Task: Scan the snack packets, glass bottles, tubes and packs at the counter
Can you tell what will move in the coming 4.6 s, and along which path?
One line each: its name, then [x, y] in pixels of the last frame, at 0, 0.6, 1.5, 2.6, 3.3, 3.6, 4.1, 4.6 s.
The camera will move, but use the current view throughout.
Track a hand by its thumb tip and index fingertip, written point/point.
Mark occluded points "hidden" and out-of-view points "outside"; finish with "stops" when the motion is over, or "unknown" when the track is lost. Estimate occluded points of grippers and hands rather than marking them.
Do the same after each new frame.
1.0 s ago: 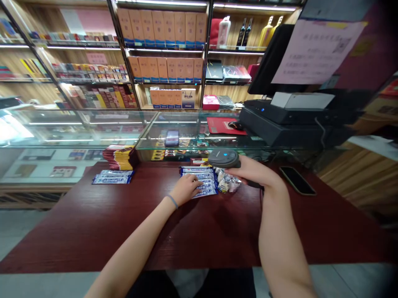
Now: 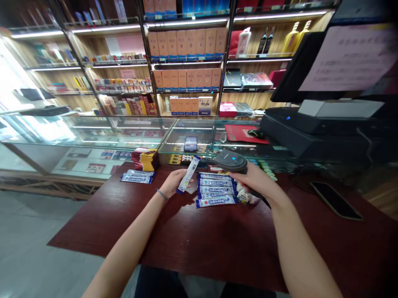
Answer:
black handheld barcode scanner: [231, 161] [200, 179] [190, 179] [197, 173] [236, 168] [244, 170] [238, 160] [204, 172]
blue and white snack packet: [188, 175] [173, 175] [147, 172] [133, 181] stops
blue and white snack packet: hidden hidden hidden hidden hidden [219, 183] [203, 168] [176, 174]
left hand: [189, 170]/[192, 172] [173, 171]/[176, 173] [144, 175]/[147, 169] [149, 181]/[153, 173] [218, 192]/[220, 182] [219, 195]/[221, 187] [203, 171]/[203, 166] [174, 171]/[179, 173]
right hand: [227, 175]/[226, 166] [202, 192]/[199, 178] [189, 192]/[189, 178] [196, 185]/[196, 172] [239, 183]/[234, 171] [246, 185]/[240, 174] [235, 172]/[232, 163] [206, 184]/[206, 172]

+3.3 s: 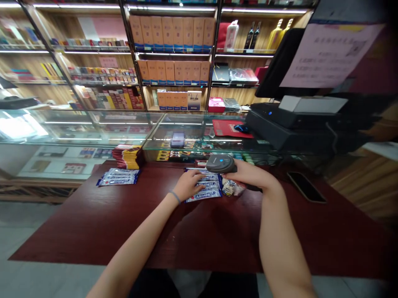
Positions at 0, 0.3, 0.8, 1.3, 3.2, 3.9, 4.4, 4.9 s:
black handheld barcode scanner: [221, 163] [228, 165] [222, 154] [190, 168] [168, 183] [185, 169] [216, 159] [237, 156]
blue and white snack packet: hidden [205, 178] [187, 164] [162, 171] [115, 187] stops
left hand: [204, 187]/[206, 177] [205, 190]/[208, 182] [189, 166]/[189, 162] [159, 168]/[165, 170] [114, 188]/[120, 181] [129, 187]/[134, 179] [187, 182]/[191, 173] [208, 181]/[211, 175]
right hand: [223, 177]/[219, 166] [229, 179]/[225, 168] [219, 166]/[216, 158] [191, 179]/[191, 168] [171, 195]/[170, 183] [186, 181]/[184, 168] [216, 171]/[213, 160] [235, 171]/[235, 164]

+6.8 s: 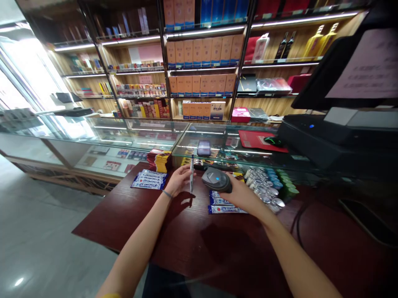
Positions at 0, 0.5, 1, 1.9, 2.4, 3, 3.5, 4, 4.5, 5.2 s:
black handheld barcode scanner: [216, 180] [203, 185] [192, 193] [209, 179] [247, 170] [277, 168] [271, 166] [244, 174] [222, 180] [208, 181]
blue and white snack packet: [192, 174] [161, 176] [145, 188] [141, 189] stops
blue and white snack packet: hidden hidden hidden hidden hidden hidden [230, 177] [194, 180] [194, 180] [166, 163]
left hand: [193, 171]/[192, 166] [158, 179]/[162, 173] [145, 190]/[152, 185] [165, 186]/[168, 176] [213, 189]/[217, 180] [231, 188]/[236, 184] [224, 180]/[229, 176] [195, 179]/[196, 175] [194, 179]/[196, 176] [167, 169]/[166, 161]
right hand: [219, 193]/[216, 178] [204, 198]/[203, 185] [194, 206]/[193, 195] [208, 192]/[207, 178] [246, 182]/[242, 171] [272, 181]/[283, 185] [267, 180]/[272, 180] unknown

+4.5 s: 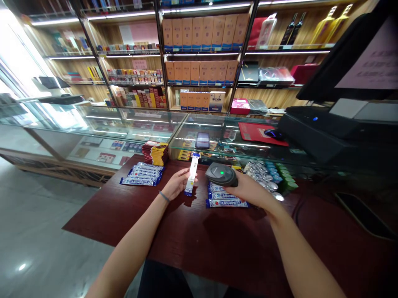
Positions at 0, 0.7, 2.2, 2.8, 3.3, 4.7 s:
black handheld barcode scanner: [221, 175] [207, 176] [195, 182] [247, 163] [277, 165] [221, 174]
blue and white snack packet: [192, 174] [161, 157] [127, 189] [136, 188] stops
left hand: [191, 174]/[194, 170] [164, 163]/[162, 154] [155, 184]/[159, 175] [215, 183]/[219, 175] [233, 194]/[234, 187] [191, 168]/[194, 167]
right hand: [225, 188]/[219, 174] [208, 189]/[206, 172] [198, 197]/[196, 182] [246, 177]/[242, 167] [274, 183]/[278, 181] [224, 187]/[219, 170]

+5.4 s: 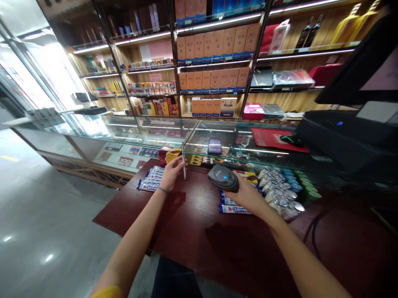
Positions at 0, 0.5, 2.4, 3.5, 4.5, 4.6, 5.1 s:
black handheld barcode scanner: [223, 178] [208, 186] hidden [263, 167] [240, 179] [240, 178] [223, 178]
blue and white snack packet: [184, 163] [162, 172] [162, 172] [162, 172] [162, 172] [162, 172] hidden
blue and white snack packet: hidden hidden [244, 187] [206, 174] [208, 177] [208, 177] [179, 166]
left hand: [186, 162]/[185, 156] [161, 176]/[165, 170] [241, 191]/[244, 183] [208, 170]/[210, 169] [209, 173]/[213, 171] [209, 173]/[212, 171] [181, 163]/[179, 157]
right hand: [224, 191]/[223, 177] [210, 199]/[209, 186] unknown

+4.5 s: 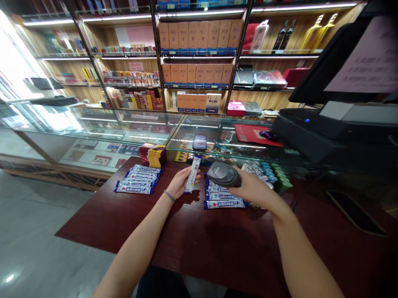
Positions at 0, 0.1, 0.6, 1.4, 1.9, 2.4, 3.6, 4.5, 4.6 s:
black handheld barcode scanner: [224, 175] [223, 173] [207, 175] [189, 187] [198, 179] hidden [276, 160] [211, 177] [211, 176]
blue and white snack packet: [193, 174] [193, 173] [162, 164] [144, 173] stops
blue and white snack packet: hidden hidden hidden hidden hidden hidden [230, 171] [184, 172] [185, 171]
left hand: [193, 170]/[197, 168] [193, 170]/[197, 168] [164, 161]/[161, 154] [143, 175]/[152, 171] [150, 175]/[157, 168] [194, 179]/[198, 171] [224, 174]/[227, 171] [185, 170]/[188, 170] [185, 170]/[187, 170]
right hand: [228, 188]/[222, 171] [227, 187]/[222, 171] [209, 188]/[206, 174] [191, 200]/[190, 185] [200, 192]/[199, 178] unknown

